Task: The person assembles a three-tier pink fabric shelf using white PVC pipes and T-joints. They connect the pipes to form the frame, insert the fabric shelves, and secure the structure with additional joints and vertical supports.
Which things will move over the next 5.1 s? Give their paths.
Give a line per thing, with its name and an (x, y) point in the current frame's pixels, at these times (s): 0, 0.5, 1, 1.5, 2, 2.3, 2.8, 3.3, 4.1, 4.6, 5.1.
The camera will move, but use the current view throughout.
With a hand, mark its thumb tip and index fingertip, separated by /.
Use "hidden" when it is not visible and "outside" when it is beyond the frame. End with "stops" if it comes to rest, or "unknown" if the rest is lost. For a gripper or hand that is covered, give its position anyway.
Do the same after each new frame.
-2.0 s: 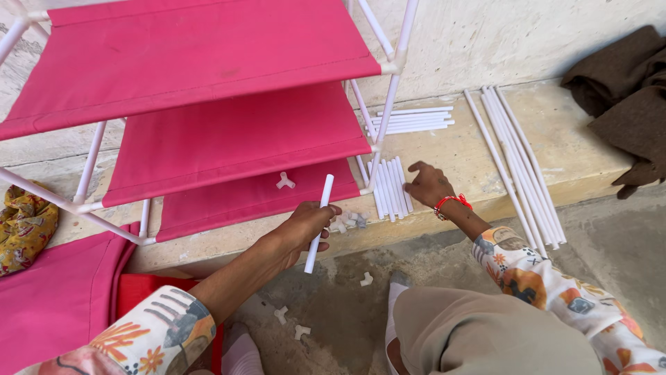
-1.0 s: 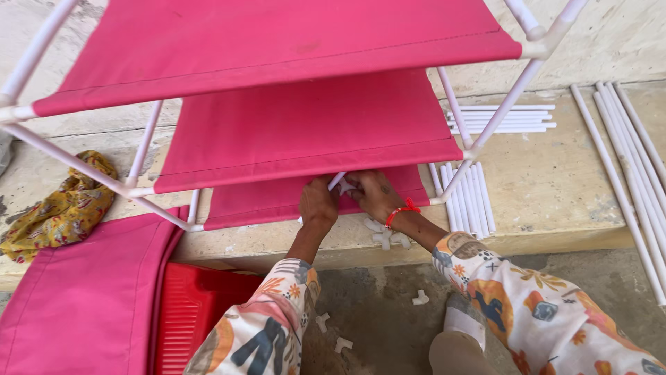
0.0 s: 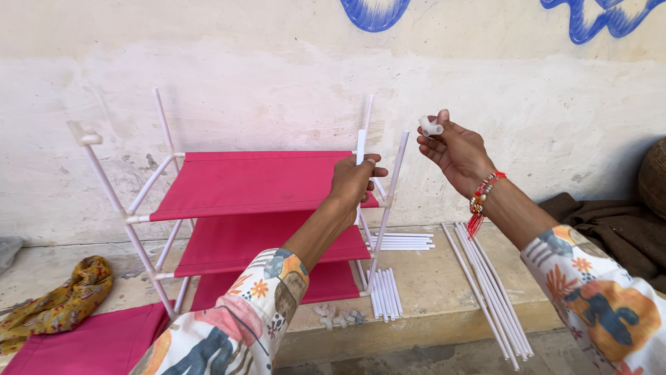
short white pipe: (360, 169) (383, 148) (384, 150) (386, 149) (379, 134) (381, 130) (385, 129) (364, 153) (332, 275) (313, 277) (313, 267)
white plastic pipe joint: (430, 126) (404, 123) (402, 129) (404, 127) (398, 126) (401, 126) (399, 125) (397, 129) (404, 131) stops
left hand: (371, 165)/(378, 162) (401, 146)/(391, 139) (405, 146)/(403, 142) (404, 151)/(400, 148) (414, 140)/(390, 130) (413, 135)/(394, 125) (398, 130)/(400, 133) (378, 166)/(366, 158) (335, 257)/(341, 258) (320, 263)/(319, 265) (319, 255)/(316, 257)
right hand: (442, 109)/(424, 124) (409, 109)/(406, 115) (401, 121)/(405, 122) (402, 123)/(401, 123) (397, 120)/(404, 128) (397, 116)/(402, 122) (397, 118)/(401, 132) (398, 125)/(404, 140) (398, 286)/(400, 283) (388, 289)/(397, 286) (396, 283)/(406, 283)

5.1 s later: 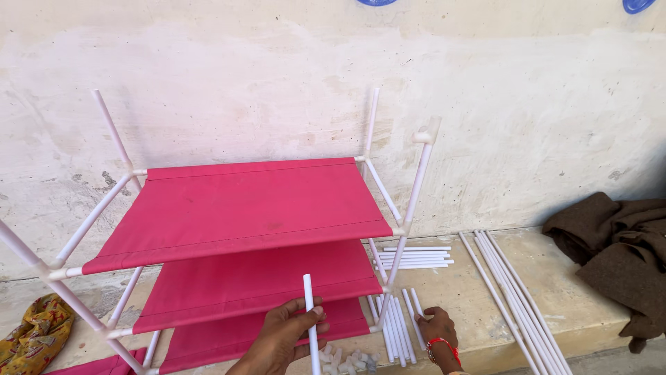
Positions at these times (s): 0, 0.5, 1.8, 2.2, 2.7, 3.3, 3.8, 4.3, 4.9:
short white pipe: (312, 325) (341, 289) (340, 282) (162, 222) outside outside outside stops
short white pipe: (420, 311) (499, 127) (471, 47) (458, 70) stops
short white pipe: (413, 318) (424, 327) stops
left hand: (320, 307)/(317, 306) (344, 266)/(350, 262) (345, 260)/(351, 254) (152, 207)/(159, 195) outside outside outside (178, 266)/(172, 240) (384, 325)/(375, 285)
right hand: (416, 315)/(428, 313) (486, 132)/(488, 130) (455, 71)/(483, 37) (157, 200)/(164, 190) outside outside outside (300, 276)/(288, 260) (420, 290)/(409, 273)

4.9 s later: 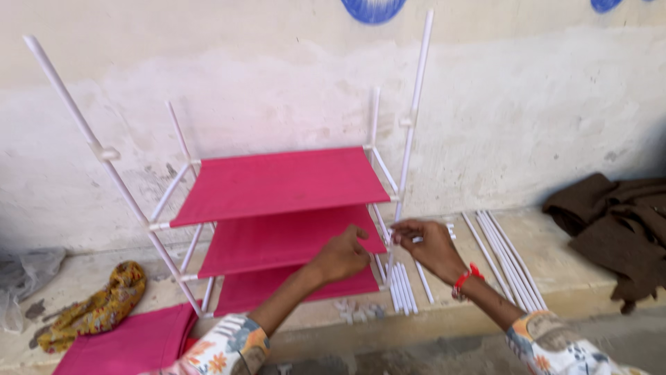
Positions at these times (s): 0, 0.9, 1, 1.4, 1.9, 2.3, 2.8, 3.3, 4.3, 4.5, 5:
white plastic pipe joint: hidden (340, 325) (340, 325) (336, 324) (347, 249) (395, 191) (419, 110) (383, 94) (381, 100) stops
white plastic pipe joint: hidden (334, 326) (334, 326) (331, 325) (338, 275) (345, 228) (350, 156) (361, 121) hidden hidden hidden
left hand: (370, 258)/(365, 235) (329, 336)/(333, 319) (326, 334)/(331, 321) (322, 329)/(326, 320) (333, 284)/(332, 275) (346, 237)/(340, 226) (344, 154)/(355, 155) (371, 117)/(360, 118) (378, 118)/(376, 118) stops
right hand: (397, 238)/(390, 227) (340, 338)/(342, 319) (338, 333)/(339, 317) (338, 327)/(336, 317) (346, 250)/(346, 241) (399, 187)/(389, 177) (423, 108)/(423, 103) (382, 90)/(381, 86) (376, 98)/(377, 92) stops

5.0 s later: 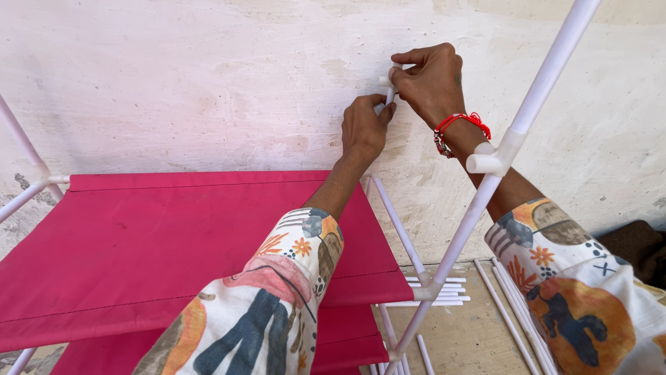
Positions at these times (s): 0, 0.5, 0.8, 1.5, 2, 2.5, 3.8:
white plastic pipe joint: hidden hidden (194, 126) outside outside (19, 64) (1, 70)
left hand: (392, 109)/(387, 108) (290, 132)/(285, 139) (187, 109)/(197, 107) outside outside/(20, 113) (27, 107)/(24, 91) (29, 112)/(20, 89)
right hand: (394, 71)/(397, 59) (490, 27)/outside outside outside outside outside/(12, 46) outside

